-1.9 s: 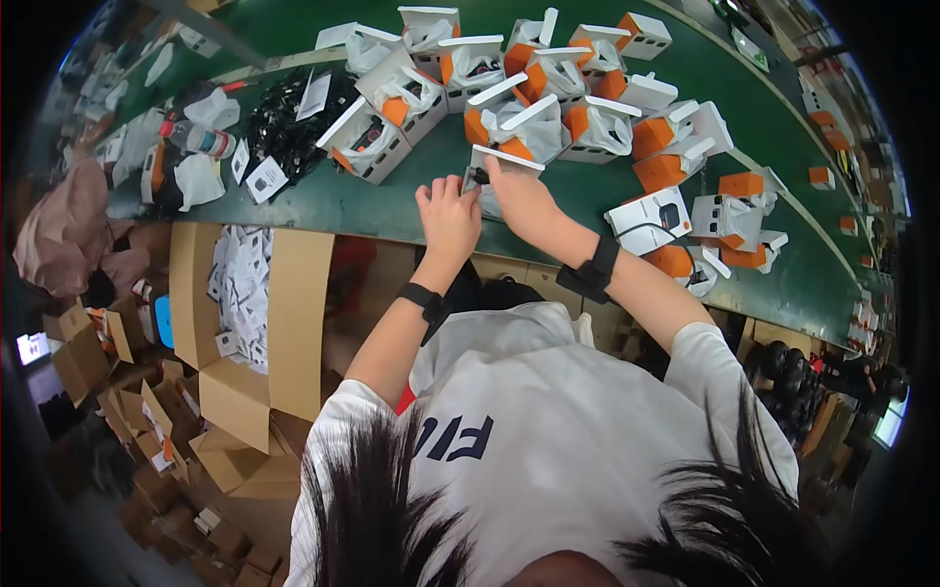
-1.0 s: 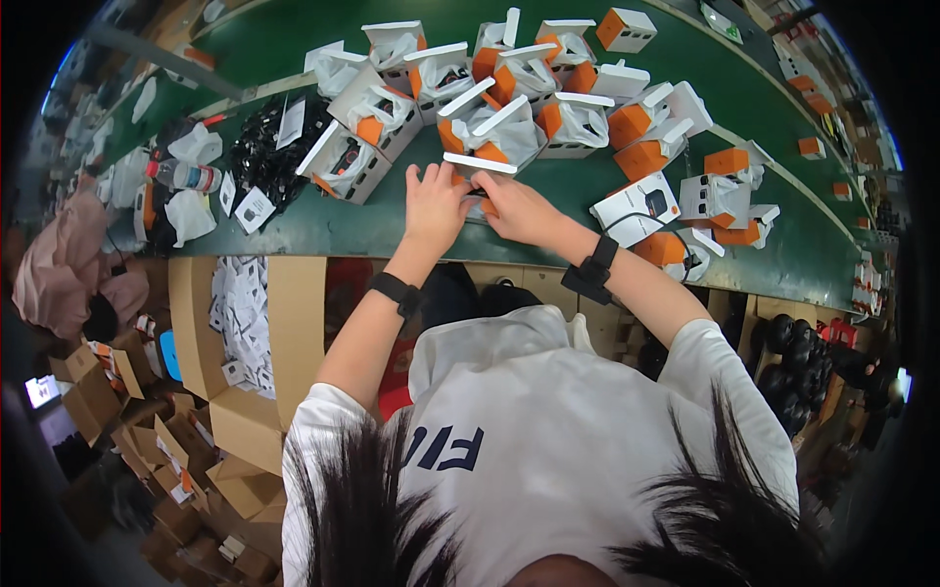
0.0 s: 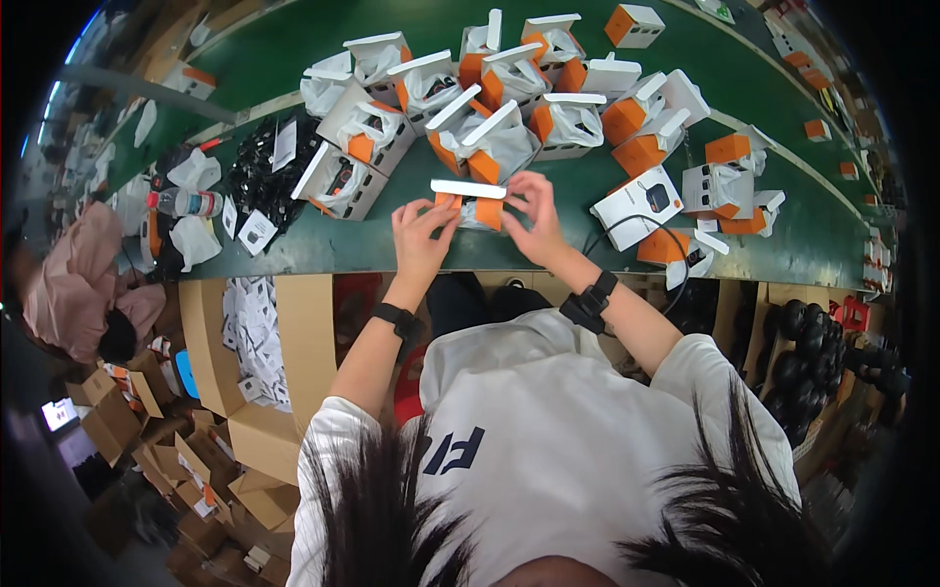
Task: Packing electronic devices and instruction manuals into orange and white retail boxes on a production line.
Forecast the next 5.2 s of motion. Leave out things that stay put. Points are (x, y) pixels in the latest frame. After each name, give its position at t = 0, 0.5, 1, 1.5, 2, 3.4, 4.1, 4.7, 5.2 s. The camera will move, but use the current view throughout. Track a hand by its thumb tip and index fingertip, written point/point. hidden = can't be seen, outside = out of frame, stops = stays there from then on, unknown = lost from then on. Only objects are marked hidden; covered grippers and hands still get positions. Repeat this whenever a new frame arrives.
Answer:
orange and white retail box: (468, 205) (467, 208) (466, 206) (447, 217) (492, 154) (567, 1) stops
white instruction manual: hidden hidden hidden hidden hidden (420, 72) (201, 318) hidden hidden
white instruction manual: (285, 144) (285, 144) (285, 144) (285, 144) (285, 144) (285, 144) (285, 144) (283, 142) (210, 183)
white instruction manual: (229, 217) (229, 217) (229, 217) (229, 217) (229, 217) (229, 217) (229, 217) (229, 217) (218, 201)
left hand: (456, 221)/(456, 211) (442, 221)/(435, 198) (447, 236)/(456, 216) (431, 238)/(439, 225) (418, 235)/(396, 194) (413, 82)/(405, 68) (197, 321)/(199, 318) (299, 151)/(275, 148) (203, 200)/(210, 201)
right hand: (503, 211)/(513, 184) (491, 228)/(484, 215) (485, 228)/(487, 206) (461, 251)/(461, 220) (515, 178)/(490, 113) (636, 44)/(625, 21) outside (361, 18)/(355, 18) (406, 9)/(392, 7)

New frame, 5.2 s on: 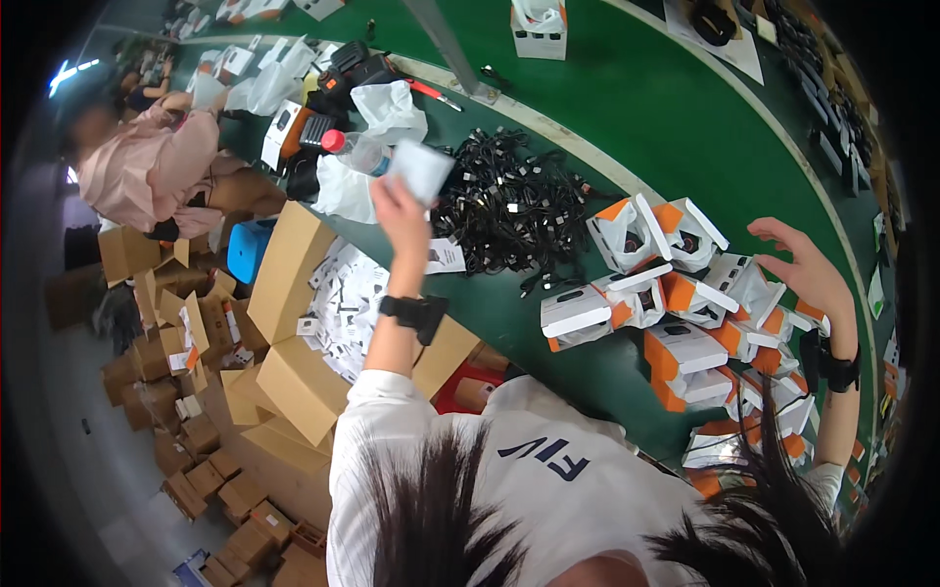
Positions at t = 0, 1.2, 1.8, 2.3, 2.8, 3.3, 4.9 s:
orange and white retail box: (539, 29) (539, 29) (539, 29) (539, 29) (539, 29) (539, 29) (664, 73)
white instruction manual: (444, 257) (444, 257) (433, 261) (317, 313) hidden hidden hidden
bundled black USB cable: (495, 76) (495, 76) (495, 76) (495, 76) (495, 76) (564, 103) (682, 53)
left hand: (397, 180)/(402, 180) (336, 331)/(306, 332) (427, 265)/(403, 255) (318, 317)/(322, 324) (419, 213)/(407, 200) (447, 173)/(442, 161) (648, 93)/(646, 87)
right hand: (762, 265)/(753, 233) (771, 256)/(760, 223) (754, 266)/(743, 235) (756, 256)/(740, 225) (604, 147)/(598, 133) (571, 121)/(574, 114) (675, 79)/(689, 88)

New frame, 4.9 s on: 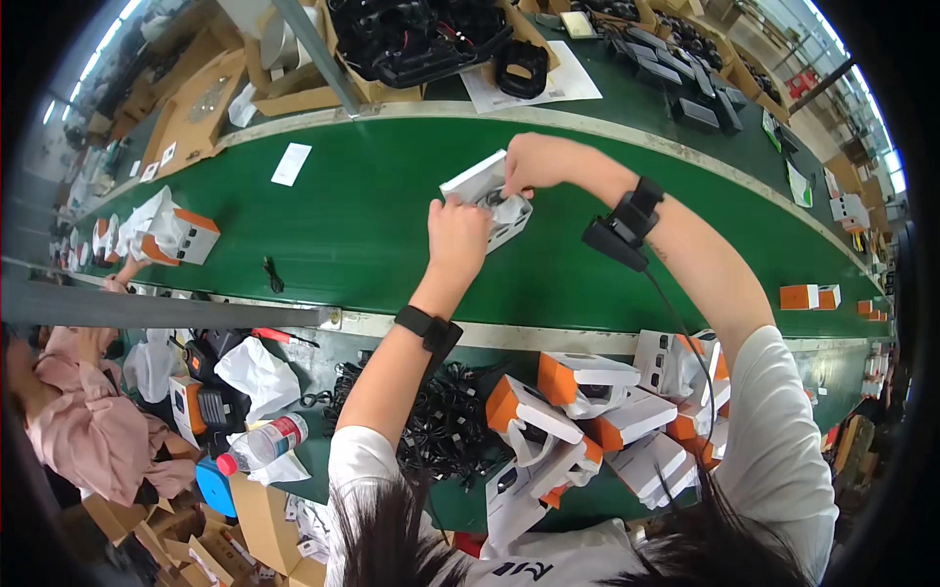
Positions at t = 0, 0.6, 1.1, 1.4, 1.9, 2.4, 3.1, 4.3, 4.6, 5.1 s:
orange and white retail box: (492, 203) (496, 204) (522, 207) (532, 209) (549, 211) (573, 225) (586, 227) (697, 217) (729, 226) (729, 226)
white instruction manual: (291, 163) (291, 163) (291, 163) (291, 163) (291, 163) (291, 163) (291, 163) (291, 163) (291, 163) (404, 156)
bundled black USB cable: (496, 197) (484, 209) (519, 218) hidden hidden hidden hidden hidden hidden hidden
bundled black USB cable: (273, 274) (273, 274) (273, 274) (273, 274) (273, 274) (273, 274) (273, 274) (377, 333) hidden hidden
left hand: (486, 224)/(482, 216) (486, 218)/(479, 222) (517, 242)/(510, 219) (530, 245)/(524, 225) (532, 232)/(497, 201) (565, 253)/(566, 234) (577, 262)/(591, 241) (378, 347)/(368, 323) (392, 411)/(377, 393) (421, 172)/(381, 158)
right hand: (509, 194)/(528, 192) (508, 207)/(503, 207) (540, 223)/(518, 214) (557, 231)/(537, 216) (571, 233)/(563, 221) (606, 242)/(600, 202) (617, 248)/(607, 227) (721, 227)/(712, 196) (682, 228)/(668, 205) (764, 325)/(760, 299)

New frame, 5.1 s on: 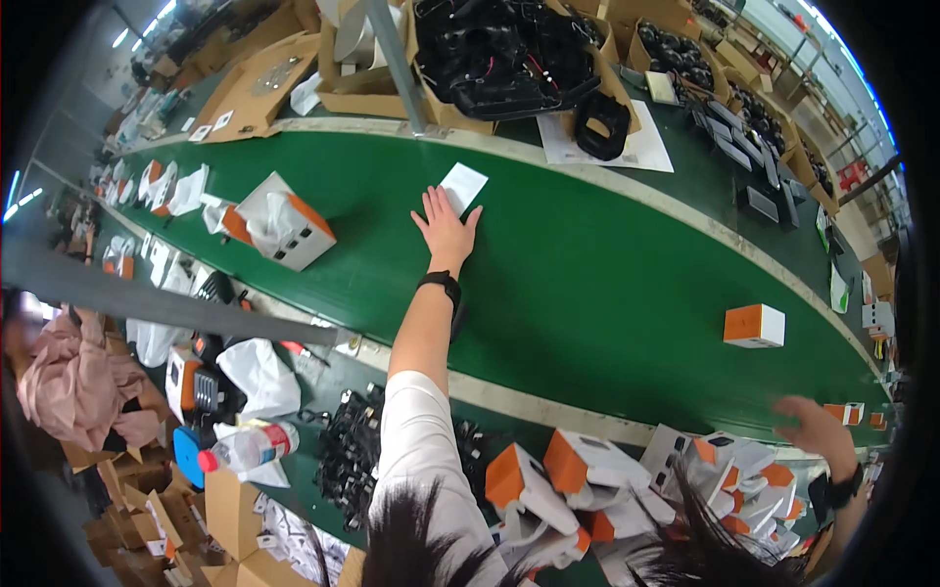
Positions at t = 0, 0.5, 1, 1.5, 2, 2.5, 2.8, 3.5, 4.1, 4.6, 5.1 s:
orange and white retail box: (494, 568) (494, 568) (494, 568) (494, 568) (494, 568) (494, 568) (494, 562) (498, 530) (480, 529) (482, 539) (489, 550)
white instruction manual: (461, 188) (444, 201) (277, 475) hidden hidden hidden hidden hidden hidden hidden hidden
bundled black USB cable: hidden hidden hidden hidden (425, 508) outside (514, 567) (518, 546) (487, 531) hidden hidden
left hand: (477, 210)/(439, 187) (438, 219)/(435, 211) (270, 533)/(258, 516) (336, 540)/(321, 529) (434, 509)/(428, 505) outside (491, 576)/(482, 565) (488, 534)/(486, 527) (490, 534)/(475, 526) (485, 562)/(469, 554) (489, 561)/(486, 559)
right hand: (780, 438)/(782, 411) (778, 456)/(780, 426) (785, 545)/(787, 522) outside/(766, 572) outside outside/(510, 576) (527, 574)/(531, 565) (531, 551)/(532, 537) (497, 537)/(493, 532) (499, 553)/(494, 550) (520, 569)/(521, 559)

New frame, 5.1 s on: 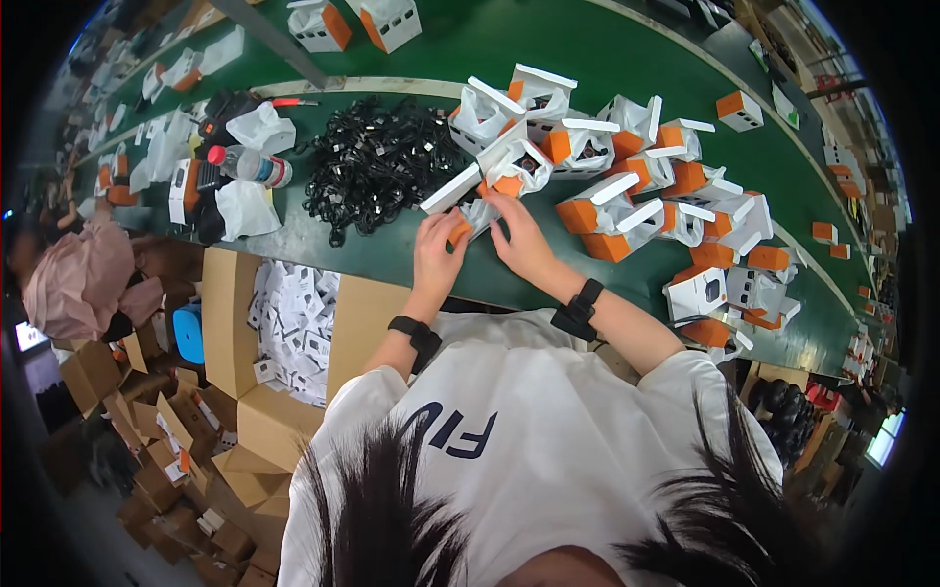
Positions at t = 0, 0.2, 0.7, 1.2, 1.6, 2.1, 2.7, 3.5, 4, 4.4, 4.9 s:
orange and white retail box: (460, 207) (462, 212) (474, 221) (475, 217) (464, 226) (641, 28) (679, 59) (722, 105) stops
orange and white retail box: (388, 21) (388, 21) (388, 21) (388, 21) (388, 21) (388, 21) (388, 21) outside (589, 232) (554, 252) (547, 253)
left hand: (465, 234)/(460, 222) (456, 245)/(433, 215) (469, 248)/(463, 219) (472, 254)/(470, 225) (465, 260)/(455, 226) (369, 243)/(355, 227) (394, 213)/(383, 198) (434, 109)/(399, 64) (549, 283)/(544, 199) (526, 266)/(532, 251) (544, 284)/(542, 268)
right hand: (494, 224)/(489, 197) (494, 237)/(485, 221) (494, 238)/(486, 217) (498, 233)/(491, 222) (486, 228)/(456, 203) (659, 41)/(653, 5) (525, 29)/(521, 5) outside (607, 248)/(613, 231) (573, 276)/(576, 275) (553, 280)/(552, 271)

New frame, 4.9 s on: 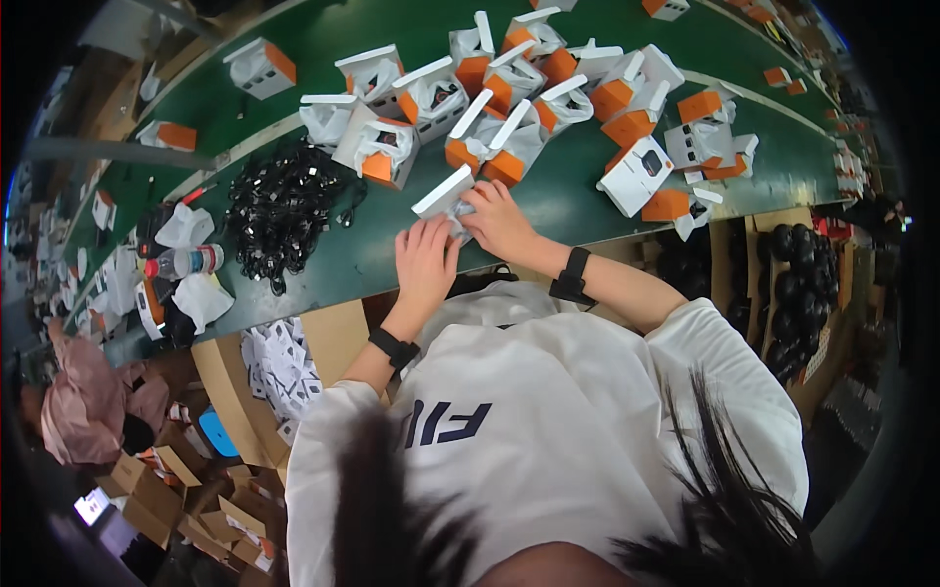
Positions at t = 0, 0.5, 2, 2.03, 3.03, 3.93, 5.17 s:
orange and white retail box: (448, 208) (466, 208) (472, 213) (474, 213) (461, 203) (465, 209) (463, 229)
left hand: (457, 239)/(445, 224) (475, 234)/(469, 231) (472, 259)/(467, 244) (468, 256)/(462, 242) (469, 254)/(465, 226) (457, 250)/(453, 231) (469, 268)/(479, 242)
right hand: (472, 230)/(467, 222) (494, 229)/(485, 213) (475, 213)/(462, 201) (484, 214)/(469, 202) (481, 224)/(462, 209) (491, 203)/(485, 168) (499, 239)/(480, 223)

